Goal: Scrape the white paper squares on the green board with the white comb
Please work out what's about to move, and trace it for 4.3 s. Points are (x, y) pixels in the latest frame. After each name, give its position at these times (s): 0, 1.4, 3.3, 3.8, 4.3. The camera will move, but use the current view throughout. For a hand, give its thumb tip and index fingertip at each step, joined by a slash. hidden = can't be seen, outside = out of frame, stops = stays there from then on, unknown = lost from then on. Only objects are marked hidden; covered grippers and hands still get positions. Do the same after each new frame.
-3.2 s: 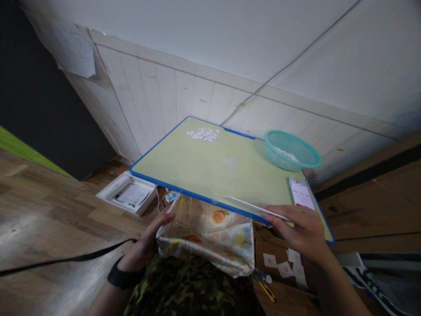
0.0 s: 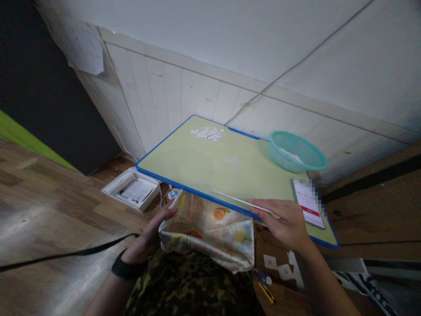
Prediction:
white slotted plastic comb: (245, 204) (234, 171) (235, 150) (240, 154) (235, 154)
right hand: (257, 210)/(247, 206) (244, 176)/(242, 172) (241, 147)/(242, 146) (247, 151)/(246, 149) (245, 151)/(244, 150)

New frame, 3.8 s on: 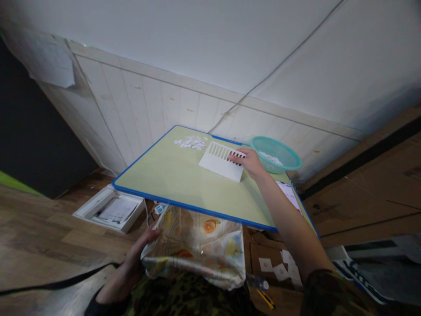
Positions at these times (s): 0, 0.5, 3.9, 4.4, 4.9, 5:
white slotted plastic comb: (223, 162) (218, 163) (238, 195) (243, 204) (240, 218) (238, 216)
right hand: (229, 158)/(229, 157) (227, 159)/(226, 158) (250, 202)/(245, 197) (254, 211)/(248, 206) (250, 224)/(243, 220) (251, 222)/(244, 218)

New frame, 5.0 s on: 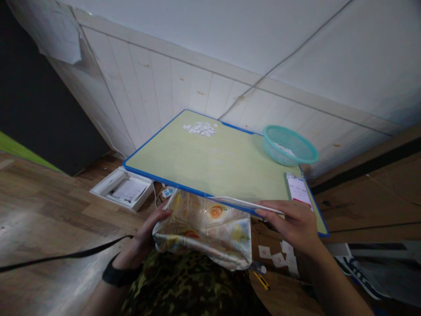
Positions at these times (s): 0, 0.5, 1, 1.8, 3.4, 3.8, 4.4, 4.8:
white slotted plastic comb: (249, 205) (240, 188) (252, 201) (241, 198) (232, 151) (230, 144) (242, 156) (258, 185)
right hand: (261, 211)/(255, 206) (253, 196)/(247, 191) (262, 207)/(258, 203) (254, 205)/(247, 199) (240, 154)/(237, 150) (236, 150)/(231, 146) (250, 161)/(245, 157) (271, 195)/(265, 188)

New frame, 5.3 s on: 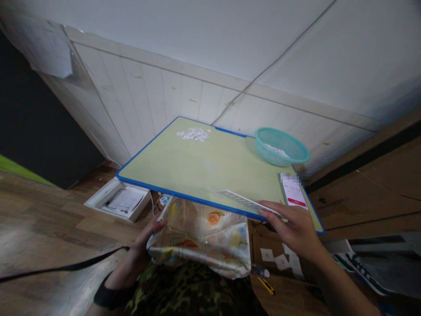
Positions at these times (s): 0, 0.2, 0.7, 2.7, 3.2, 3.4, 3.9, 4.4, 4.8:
white slotted plastic comb: (251, 205) (250, 211) (240, 190) (250, 208) (240, 201) (244, 201) (246, 206) (242, 208) (234, 205)
right hand: (263, 215)/(257, 207) (266, 220)/(256, 213) (255, 198)/(248, 191) (264, 217)/(256, 211) (252, 209)/(246, 203) (256, 208)/(250, 202) (260, 214)/(255, 209) (257, 217)/(249, 210) (248, 213)/(239, 207)

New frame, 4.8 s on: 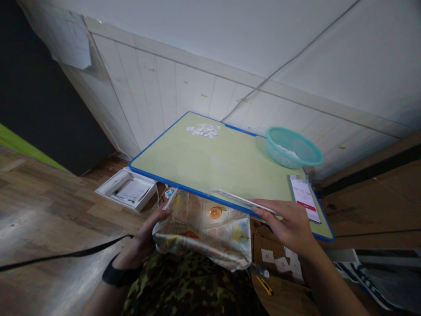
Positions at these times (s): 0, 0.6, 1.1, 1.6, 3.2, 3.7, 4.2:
white slotted plastic comb: (245, 203) (243, 204) (247, 182) (250, 178) (245, 173) (241, 177) (242, 182)
left hand: (171, 210)/(178, 200) (171, 209)/(179, 199) (171, 210)/(178, 199) (174, 210)/(180, 199) (178, 212)/(180, 204) stops
right hand: (259, 212)/(251, 205) (255, 209)/(245, 203) (259, 188)/(253, 183) (262, 183)/(257, 180) (251, 180)/(250, 178) (248, 183)/(245, 179) (249, 186)/(245, 181)

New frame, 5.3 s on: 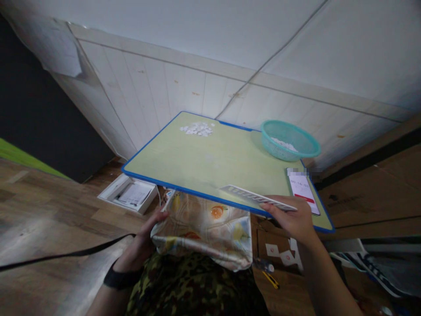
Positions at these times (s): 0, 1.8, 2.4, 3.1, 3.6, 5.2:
white slotted plastic comb: (258, 198) (239, 201) (238, 164) (245, 190) (243, 200) (218, 150)
right hand: (262, 204)/(259, 202) (244, 206)/(239, 201) (245, 169)/(243, 165) (253, 198)/(247, 193) (251, 207)/(244, 203) (224, 152)/(224, 151)

